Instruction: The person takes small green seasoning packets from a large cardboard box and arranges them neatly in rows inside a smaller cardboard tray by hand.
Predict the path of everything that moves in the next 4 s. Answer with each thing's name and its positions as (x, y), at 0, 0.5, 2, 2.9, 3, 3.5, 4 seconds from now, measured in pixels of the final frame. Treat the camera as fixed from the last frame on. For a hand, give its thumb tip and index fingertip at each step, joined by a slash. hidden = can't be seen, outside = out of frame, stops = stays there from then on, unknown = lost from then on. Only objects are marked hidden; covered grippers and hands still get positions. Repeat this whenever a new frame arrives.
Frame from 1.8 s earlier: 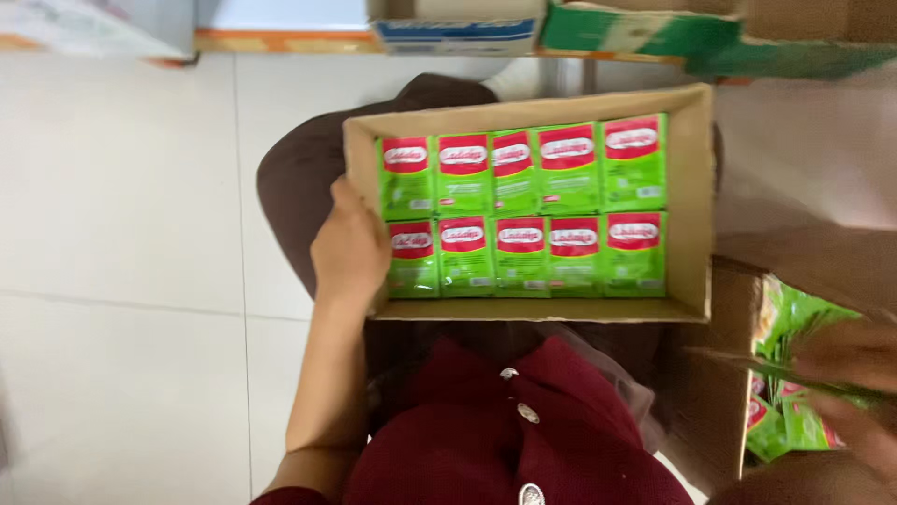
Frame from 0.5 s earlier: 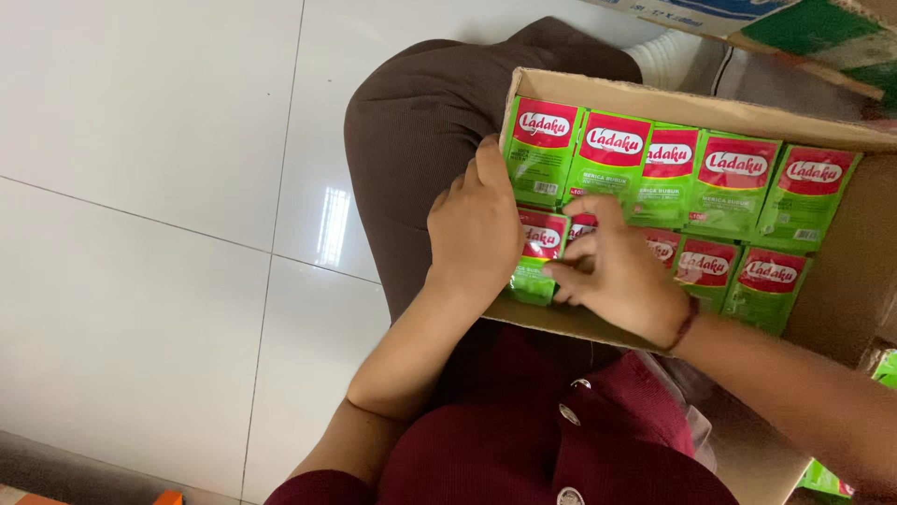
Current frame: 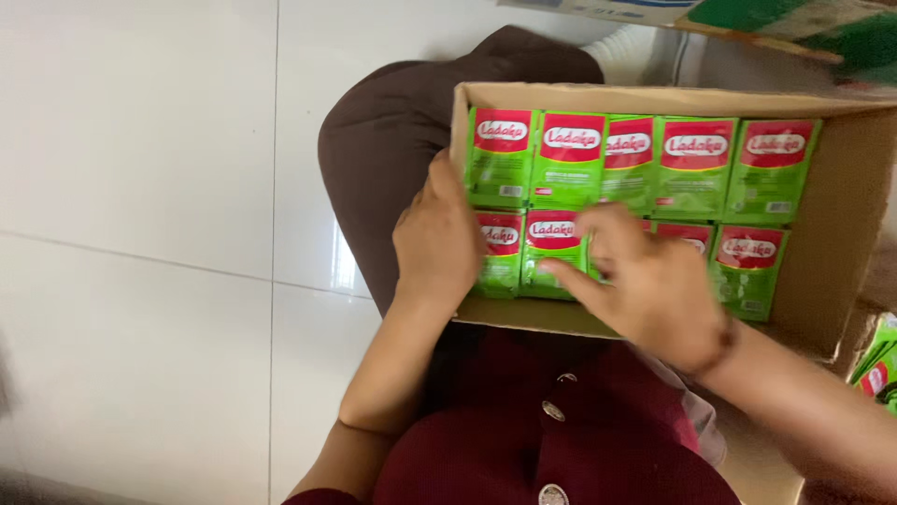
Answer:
small cardboard tray: (659, 217) (623, 199) (644, 190) (668, 186) (660, 198) (653, 197) (590, 190)
green seasoning packet: hidden hidden (847, 367) (575, 242) (567, 250) (574, 254) (574, 254)
left hand: (463, 205)/(445, 157) (481, 213)/(466, 211) (484, 204)/(464, 184) (476, 187)/(458, 154) (472, 196)/(455, 163) (482, 210)/(465, 193) (467, 208)/(452, 198)
right hand: (562, 272)/(598, 244) outside outside (636, 253)/(583, 251) (627, 263)/(575, 258) outside outside

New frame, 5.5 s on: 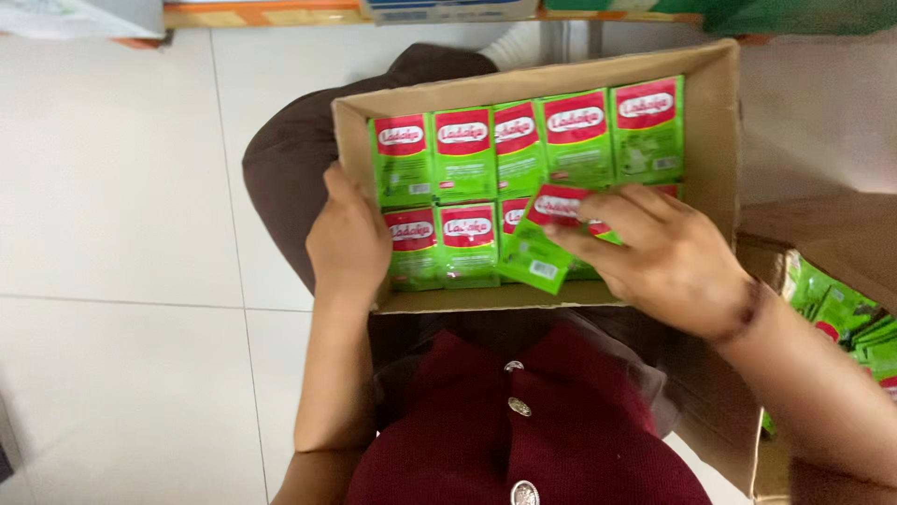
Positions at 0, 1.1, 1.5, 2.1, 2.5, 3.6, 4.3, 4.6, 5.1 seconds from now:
small cardboard tray: (535, 182) (501, 183) (484, 174) (475, 170) (516, 175) (516, 181) (478, 172) (477, 172) (510, 175)
green seasoning packet: (544, 238) (522, 231) stops
green seasoning packet: hidden hidden hidden (845, 326) (805, 415) (577, 225) stops
green seasoning packet: hidden hidden hidden hidden hidden hidden (803, 313) (826, 338) (765, 385)
right hand: (588, 240)/(552, 235) outside (810, 305)/(839, 327) (842, 354)/(862, 352) (848, 406)/(821, 374) (726, 291)/(720, 260) (792, 318)/(837, 327) (849, 362)/(871, 348) (863, 386)/(849, 367)

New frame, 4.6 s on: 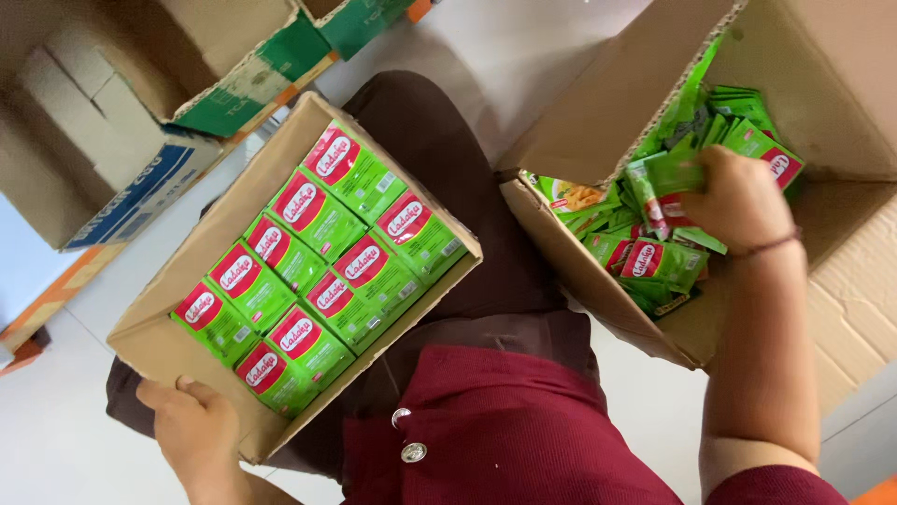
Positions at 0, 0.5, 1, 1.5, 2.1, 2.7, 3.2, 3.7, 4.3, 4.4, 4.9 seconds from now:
small cardboard tray: (297, 278) (325, 260) (327, 255) (325, 254) (309, 270) (277, 284) (304, 278) (288, 273) stops
green seasoning packet: (673, 180) (495, 340) (388, 237) (392, 240) (408, 236) stops
green seasoning packet: hidden hidden hidden hidden hidden (692, 199) (739, 209) (376, 291) (325, 182) (328, 179) (338, 158)
left hand: (185, 383)/(170, 388) (184, 380)/(168, 378) (187, 377)/(167, 374) (184, 377)/(167, 372) (189, 379)/(174, 381) (177, 384)/(155, 389) (170, 383)/(109, 388) (318, 361)/(329, 341) (322, 227)/(318, 249) (329, 221)/(323, 248) (325, 266)/(309, 276)
right hand: (686, 196)/(695, 171) (491, 328)/(480, 316) (389, 246)/(404, 255) (382, 240)/(379, 240) (641, 224)/(643, 222) (679, 201)/(757, 169) (726, 200)/(728, 201) (357, 305)/(375, 294) (479, 242)/(479, 233) (525, 267)/(525, 259) (646, 198)/(668, 186)

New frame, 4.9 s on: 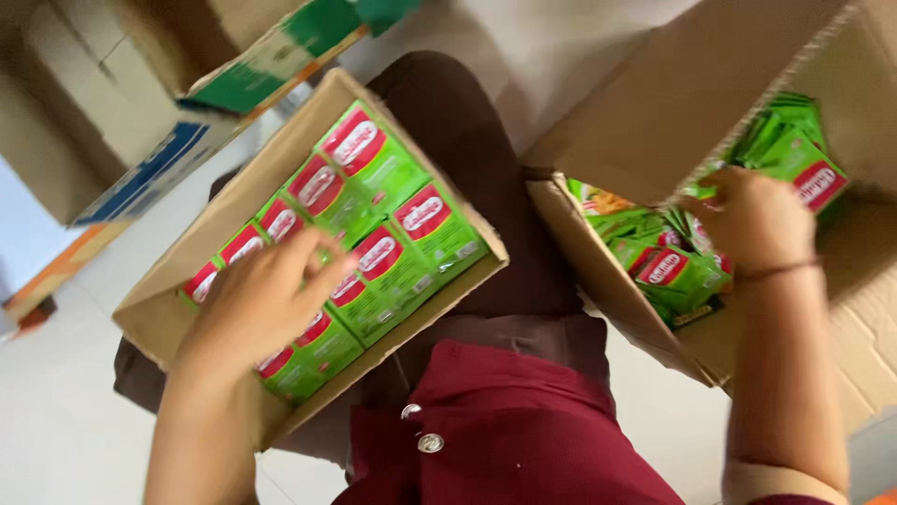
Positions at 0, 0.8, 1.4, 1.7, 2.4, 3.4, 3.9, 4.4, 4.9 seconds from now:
small cardboard tray: (315, 260) (315, 260) (315, 260) (315, 260) (315, 260) (313, 274) (304, 272) (275, 283) (324, 262)
green seasoning packet: hidden hidden hidden hidden hidden (662, 303) (328, 232) (333, 213) (340, 212)
left hand: (352, 258)/(333, 265) (258, 351)/(263, 343) (204, 393)/(207, 376) (202, 395)/(205, 375) (222, 355)/(220, 336) (200, 340)/(184, 326) (182, 365)/(150, 344) (180, 359)/(136, 346) (282, 312)/(293, 283)

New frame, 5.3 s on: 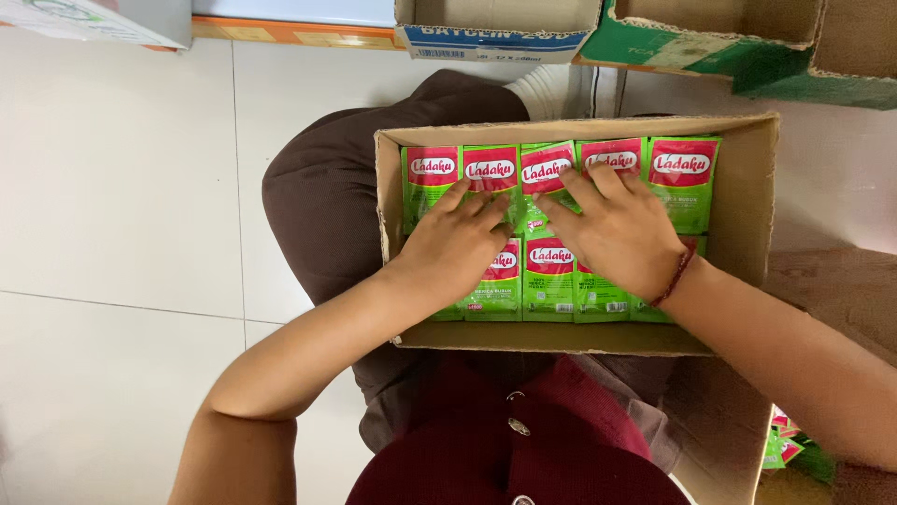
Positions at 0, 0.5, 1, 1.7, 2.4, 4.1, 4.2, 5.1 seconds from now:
small cardboard tray: (572, 234) (572, 234) (572, 234) (584, 231) (556, 219) (553, 227) stops
green seasoning packet: hidden hidden hidden (757, 363) (684, 368) (479, 190) stops
left hand: (486, 241)/(506, 229) (496, 243)/(509, 224) (461, 233)/(451, 168) (601, 283)/(616, 227) (410, 229)/(401, 184) (394, 211)/(372, 170) (396, 211)/(379, 173) (367, 196)/(363, 161)
right hand: (555, 221)/(543, 199) (567, 234)/(564, 200) outside (778, 393)/(796, 402) (739, 394)/(726, 367) unknown

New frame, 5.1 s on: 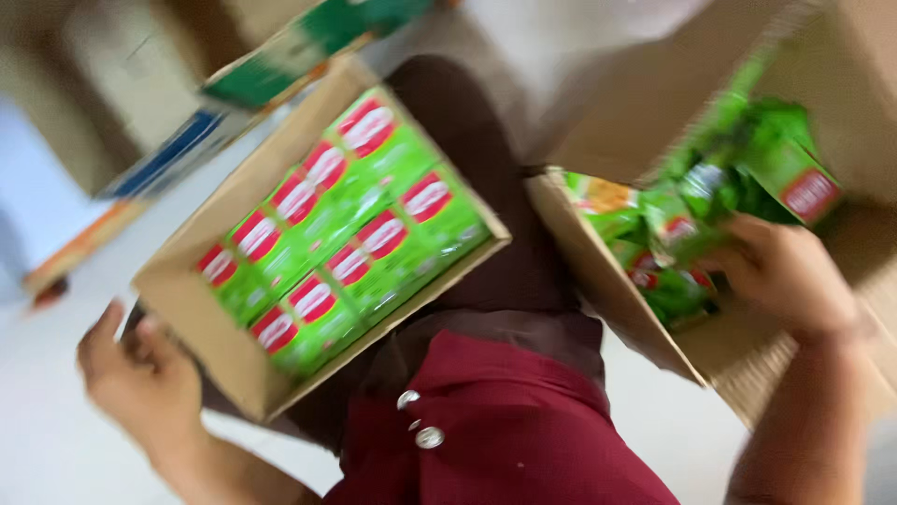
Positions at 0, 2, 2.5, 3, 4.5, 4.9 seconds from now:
small cardboard tray: (325, 238) (325, 238) (325, 238) (325, 238) (291, 234) (256, 242)
green seasoning packet: (701, 244) (267, 333) stops
green seasoning packet: hidden hidden hidden (677, 203) (261, 322) (241, 324)
left hand: (146, 325)/(117, 304) (150, 307)/(111, 297) (175, 290)/(102, 284) (159, 282)/(95, 278) (154, 326)/(87, 304) (121, 335)/(74, 307)

